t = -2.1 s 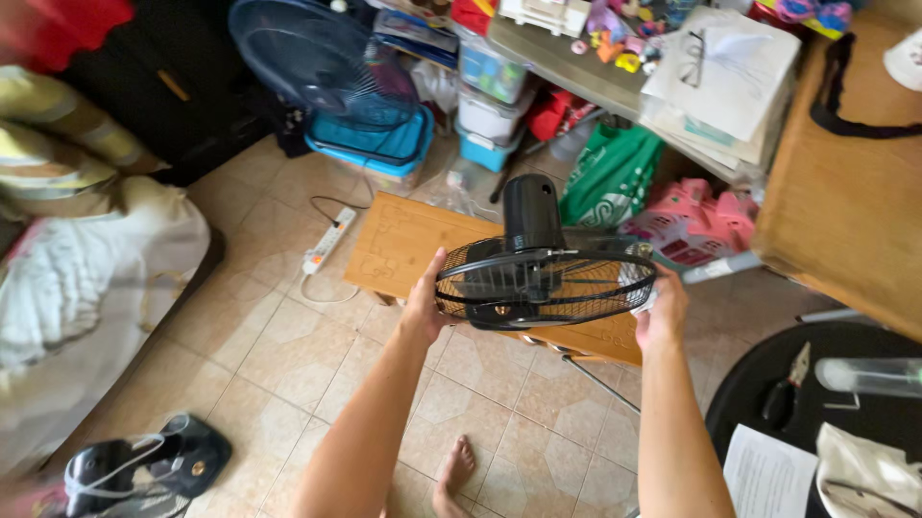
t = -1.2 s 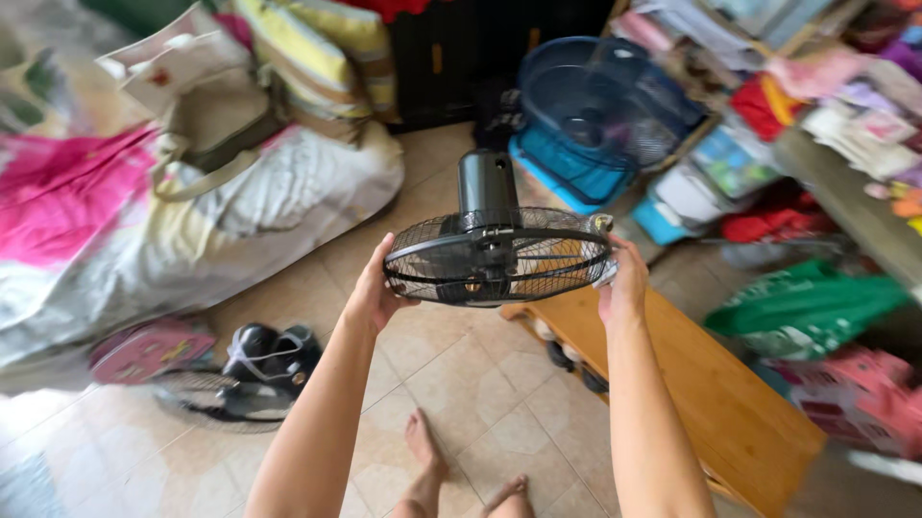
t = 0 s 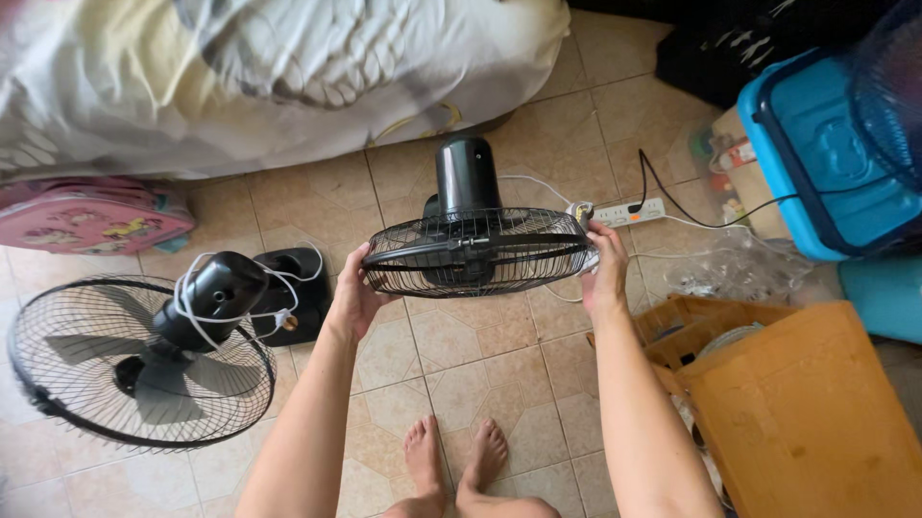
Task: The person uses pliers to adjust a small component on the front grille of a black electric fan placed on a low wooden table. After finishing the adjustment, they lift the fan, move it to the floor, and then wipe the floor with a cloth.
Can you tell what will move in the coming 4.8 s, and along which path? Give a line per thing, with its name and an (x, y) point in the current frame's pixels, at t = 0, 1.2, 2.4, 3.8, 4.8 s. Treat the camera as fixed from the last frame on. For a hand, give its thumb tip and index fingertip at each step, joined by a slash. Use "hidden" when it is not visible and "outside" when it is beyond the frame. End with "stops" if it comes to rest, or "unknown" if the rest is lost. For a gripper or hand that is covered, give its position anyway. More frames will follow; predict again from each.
black GoldStar electric fan: (473, 237) (468, 276) stops
gray and white cloth: (585, 237) (741, 436) outside outside outside
left hand: (360, 247)/(382, 243) (702, 420)/(704, 373) (807, 462)/(867, 417) (540, 378)/(544, 355) (450, 402)/(456, 375)
right hand: (595, 235)/(592, 221) (763, 449)/(780, 417) outside (663, 509)/(693, 512) (590, 490)/(607, 488)

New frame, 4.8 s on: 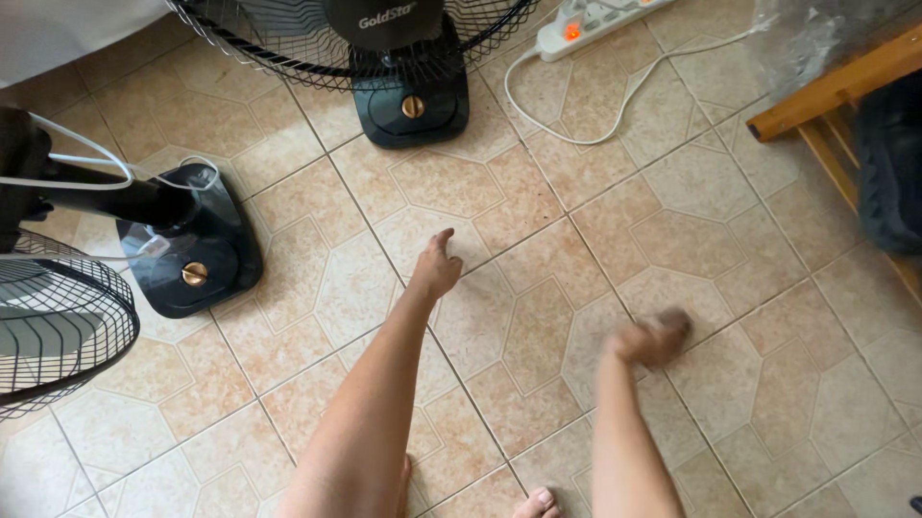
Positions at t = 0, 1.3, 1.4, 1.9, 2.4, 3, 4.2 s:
gray and white cloth: (668, 331) (658, 149) (642, 119) (505, 113) (502, 96) (607, 181) (440, 234)
left hand: (451, 258)/(448, 229) (435, 246)/(417, 196) (436, 246)/(417, 196) (448, 246)/(418, 198) (445, 244)/(419, 199) (415, 257)/(408, 209) (409, 267)/(412, 231)
right hand: (648, 302)/(668, 292) (632, 163)/(645, 131) (617, 135)/(631, 99) (508, 142)/(493, 124) (500, 122)/(487, 96) (596, 185)/(601, 157) (448, 260)/(426, 241)

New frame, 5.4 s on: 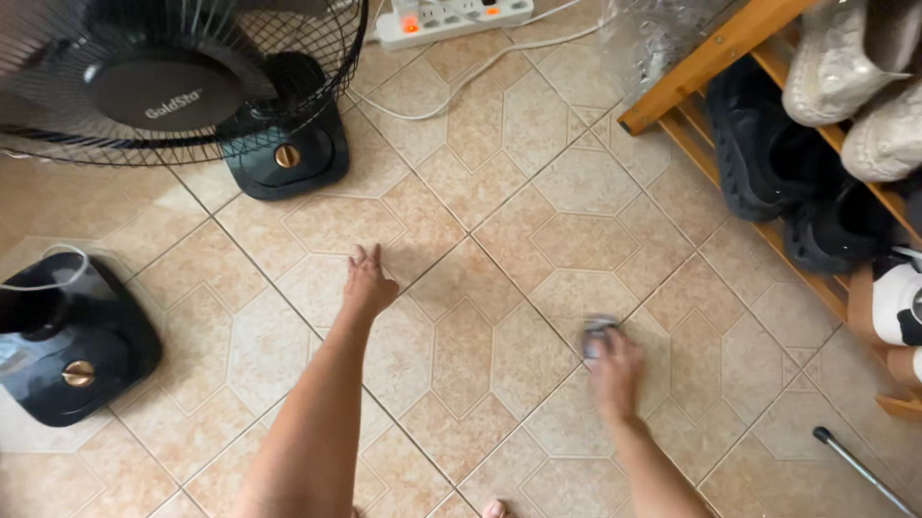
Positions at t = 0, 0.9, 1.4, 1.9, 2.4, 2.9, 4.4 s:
black GoldStar electric fan: (187, 83) (187, 83) (187, 83) (187, 83) (187, 83) (187, 83) outside
black fan with wrapped white cord: (60, 331) (60, 331) (60, 331) outside outside outside outside
gray and white cloth: (602, 340) (490, 282) stops
left hand: (389, 283)/(375, 244) outside outside outside outside (48, 122)/outside (276, 45)/outside
right hand: (598, 356)/(595, 336) (53, 330)/(77, 164) outside outside (48, 193)/outside outside outside

